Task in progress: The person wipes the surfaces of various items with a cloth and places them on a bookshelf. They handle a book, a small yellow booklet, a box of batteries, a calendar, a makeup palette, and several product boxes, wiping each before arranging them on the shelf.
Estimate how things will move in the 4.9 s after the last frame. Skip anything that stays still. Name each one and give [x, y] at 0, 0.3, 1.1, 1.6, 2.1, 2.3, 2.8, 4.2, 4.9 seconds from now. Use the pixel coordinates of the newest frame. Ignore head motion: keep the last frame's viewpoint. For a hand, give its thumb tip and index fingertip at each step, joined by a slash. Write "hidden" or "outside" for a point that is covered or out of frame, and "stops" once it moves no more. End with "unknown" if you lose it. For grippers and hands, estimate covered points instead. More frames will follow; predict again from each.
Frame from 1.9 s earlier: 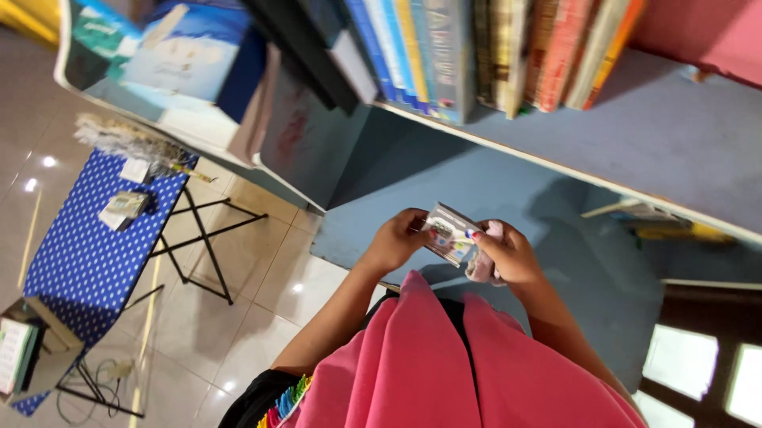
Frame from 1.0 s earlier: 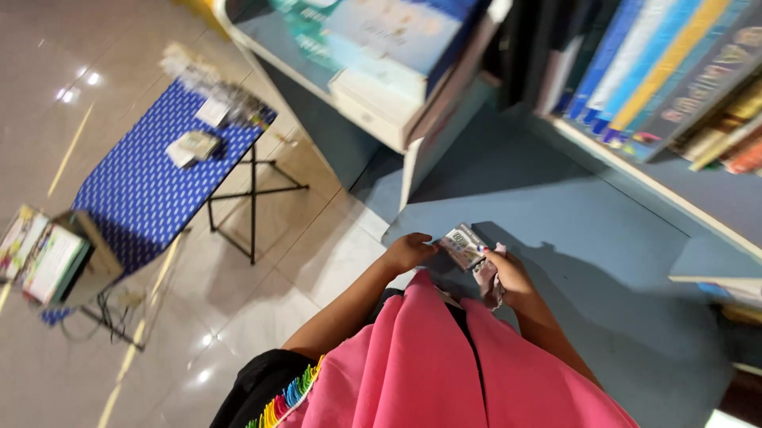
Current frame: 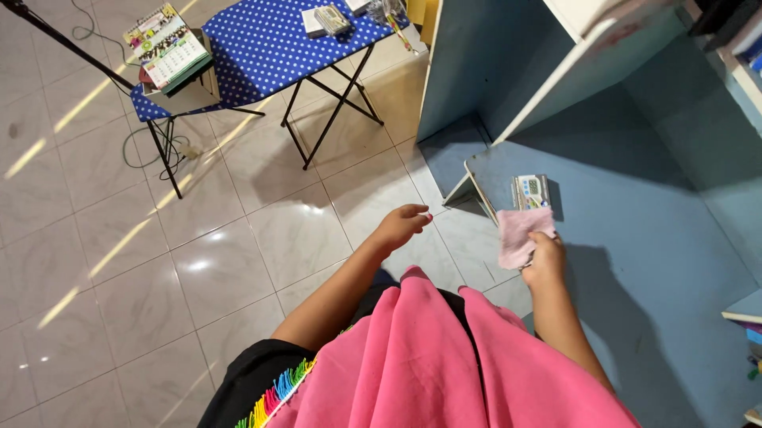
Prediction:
pink cloth: [522, 235] [440, 205] [285, 133] [232, 87] [255, 89] [255, 80] [281, 105] [401, 189] [435, 115]
spiral desk calendar: [167, 48] [167, 48] [167, 48] [166, 68] [181, 65] [168, 26] outside [374, 111] [460, 81]
left hand: [430, 218]/[427, 209] [370, 197]/[372, 190] [171, 165]/[182, 164] [185, 113]/[178, 115] [188, 93]/[202, 100] [159, 47]/[179, 58] [173, 6]/[188, 12] [366, 101]/[386, 107] [432, 108]/[452, 155]
right hand: [530, 234]/[536, 221] [449, 200]/[446, 182] [273, 108]/[270, 118] [207, 69]/[219, 82] [238, 78]/[241, 80] [247, 62]/[250, 65] [282, 97]/[293, 89] [349, 181]/[370, 175] [390, 126]/[427, 119]

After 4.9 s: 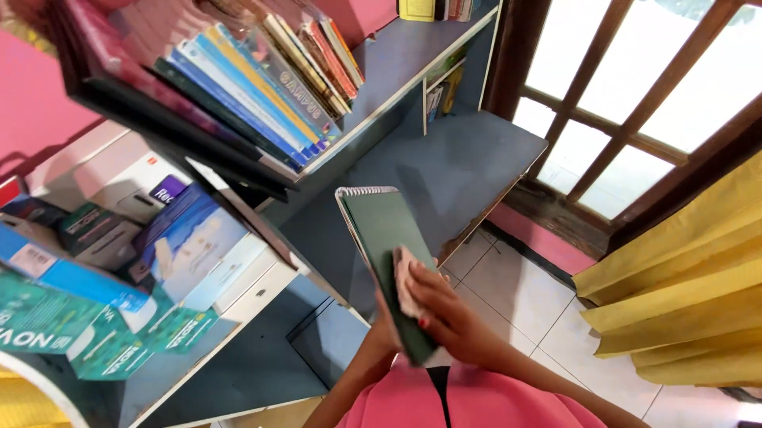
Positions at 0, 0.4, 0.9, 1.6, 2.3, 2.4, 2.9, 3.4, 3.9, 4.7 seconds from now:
pink cloth: [407, 283] [453, 265] [518, 107] [449, 20] outside outside outside outside outside outside
spiral desk calendar: [388, 262] [482, 185] [513, 106] [448, 56] [471, 13] [473, 3] outside outside outside outside
left hand: [406, 285]/[429, 268] [485, 226]/[498, 211] [501, 129]/[500, 125] [461, 76]/[443, 74] [467, 62]/[444, 63] [470, 56]/[461, 52] outside outside outside [482, 10]/outside
right hand: [423, 323]/[411, 290] [480, 284]/[459, 263] [524, 142]/[513, 126] [472, 46]/[456, 38] [524, 14]/[504, 19] outside/[506, 3] outside outside outside outside

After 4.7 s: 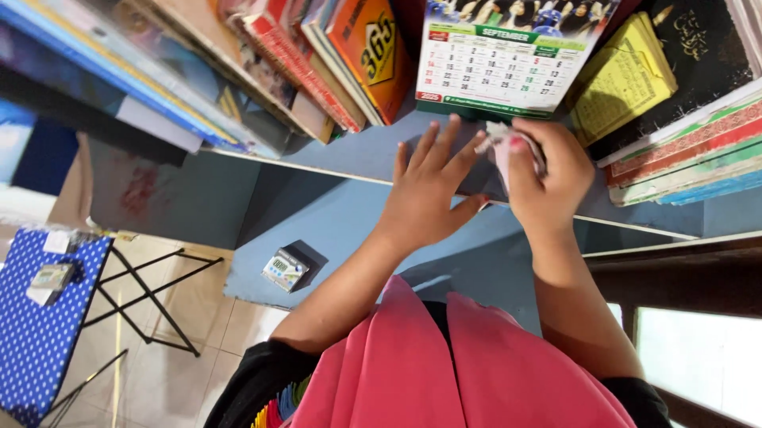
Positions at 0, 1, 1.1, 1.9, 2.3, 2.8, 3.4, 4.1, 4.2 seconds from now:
pink cloth: [510, 150] [236, 359] [202, 393] outside outside outside outside [7, 426] outside
makeup organizer box with red hand mirror: hidden outside outside outside outside outside outside [7, 426] outside
left hand: [485, 203]/[481, 133] [195, 378]/[204, 372] [165, 421]/[175, 404] outside outside outside outside outside outside
right hand: [516, 140]/[522, 120] [254, 349]/[249, 330] [219, 378]/[213, 357] outside outside outside [8, 416]/[32, 409] outside outside

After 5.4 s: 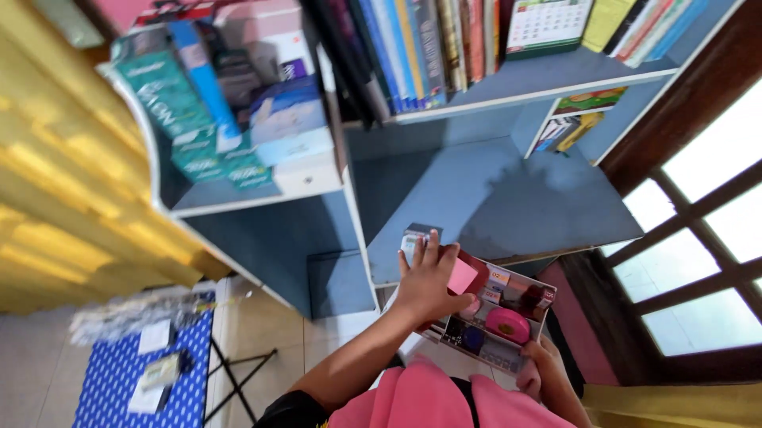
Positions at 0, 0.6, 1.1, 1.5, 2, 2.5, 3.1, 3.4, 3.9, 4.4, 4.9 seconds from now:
pink cloth: [529, 378] [545, 291] [569, 211] [568, 167] [564, 184] [541, 187] [432, 241] [397, 234] [367, 173] [364, 189] [368, 214]
makeup organizer box with red hand mirror: [491, 311] [510, 242] [513, 186] [522, 167] [531, 154] [515, 153] stops
blue Silviang box: [289, 121] [289, 121] [289, 121] [289, 121] [289, 121] [289, 121] [289, 121] [289, 121] [289, 121] [342, 101] [353, 120]
plain white box: [306, 177] [306, 177] [306, 177] [306, 177] [306, 177] [306, 177] [306, 177] [306, 177] [306, 177] [357, 164] [369, 187]
left hand: [472, 305]/[455, 245] [500, 195]/[487, 159] [485, 159]/[475, 169] [496, 144]/[486, 155] [492, 139]/[487, 141] [469, 170]/[448, 174] [380, 268]/[374, 260] [324, 266]/[320, 255] [297, 174]/[281, 149] [304, 194]/[301, 158] [293, 169]/[270, 131]
right hand: [527, 346]/[517, 336] [544, 268]/[537, 260] [556, 185]/[551, 190] [566, 147]/[563, 145] [553, 166]/[549, 164] [532, 177]/[528, 175] [427, 220]/[431, 222] [395, 210]/[386, 208] [371, 156]/[381, 122] [381, 156]/[384, 153] [385, 167]/[382, 162]

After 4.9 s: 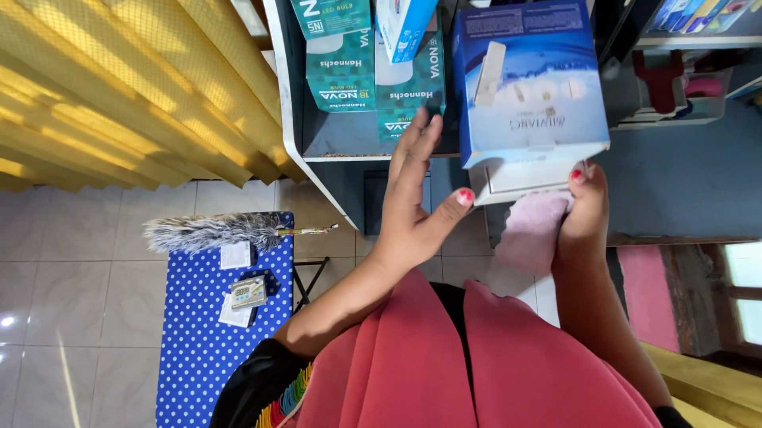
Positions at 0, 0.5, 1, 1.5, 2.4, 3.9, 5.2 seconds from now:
pink cloth: [532, 231] [595, 322] [608, 226] [598, 205] [455, 218] [422, 229] [682, 332]
blue Silviang box: [530, 86] [614, 207] [557, 163] [450, 153] stops
plain white box: [524, 181] [543, 136] [590, 182] [508, 148] stops
stack of green Nova bulb boxes and a blue carton: [371, 65] [371, 65] [371, 65] [371, 65] [357, 96] [339, 144] [674, 197]
left hand: [467, 196]/[431, 129] [577, 259]/[551, 181] [591, 206]/[559, 170] [552, 224]/[544, 204] outside [258, 140]/[231, 74] [664, 212]/[633, 150]
right hand: [577, 173]/[558, 151] [656, 256]/[646, 236] [624, 195]/[629, 189] [612, 168]/[609, 167] [410, 182]/[450, 99] [369, 171]/[378, 137] [669, 268]/[672, 246]

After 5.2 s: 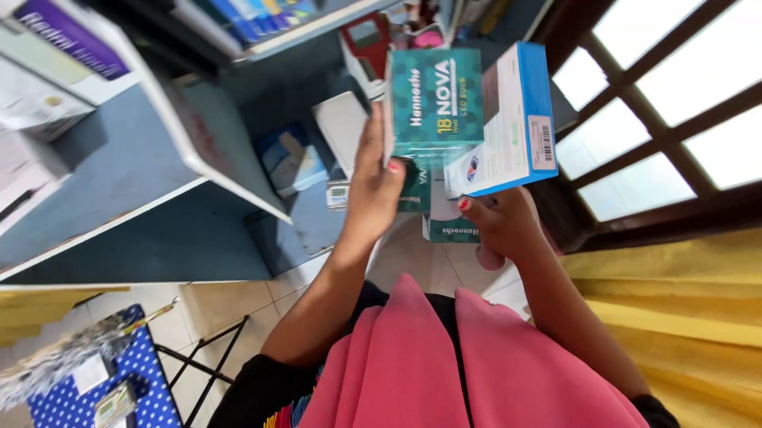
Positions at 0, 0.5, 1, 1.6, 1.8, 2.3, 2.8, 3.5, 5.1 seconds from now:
pink cloth: [489, 256] [532, 181] [526, 134] [540, 128] [536, 144] [398, 195] [166, 214] [438, 220] hidden
stack of green Nova bulb boxes and a blue carton: [446, 137] [491, 113] [485, 92] [488, 98] [488, 98] [488, 98] [488, 98] hidden hidden
white box with green trim: [24, 178] [24, 178] [24, 178] [24, 178] [24, 178] [24, 178] [140, 124] [444, 112] [316, 147]
left hand: [401, 161]/[375, 110] [475, 111]/[449, 94] [481, 92]/[441, 66] [469, 133]/[439, 107] [462, 172]/[435, 146] [268, 199]/[238, 185] [116, 242]/[77, 221] [254, 234]/[251, 204] [143, 116]/[66, 72]
right hand: [458, 203]/[466, 180] [514, 133]/[516, 140] [534, 90]/[533, 97] [549, 91]/[545, 96] [544, 104]/[541, 103] [370, 160]/[361, 146] [111, 176]/[69, 155] [439, 153]/[440, 144] unknown

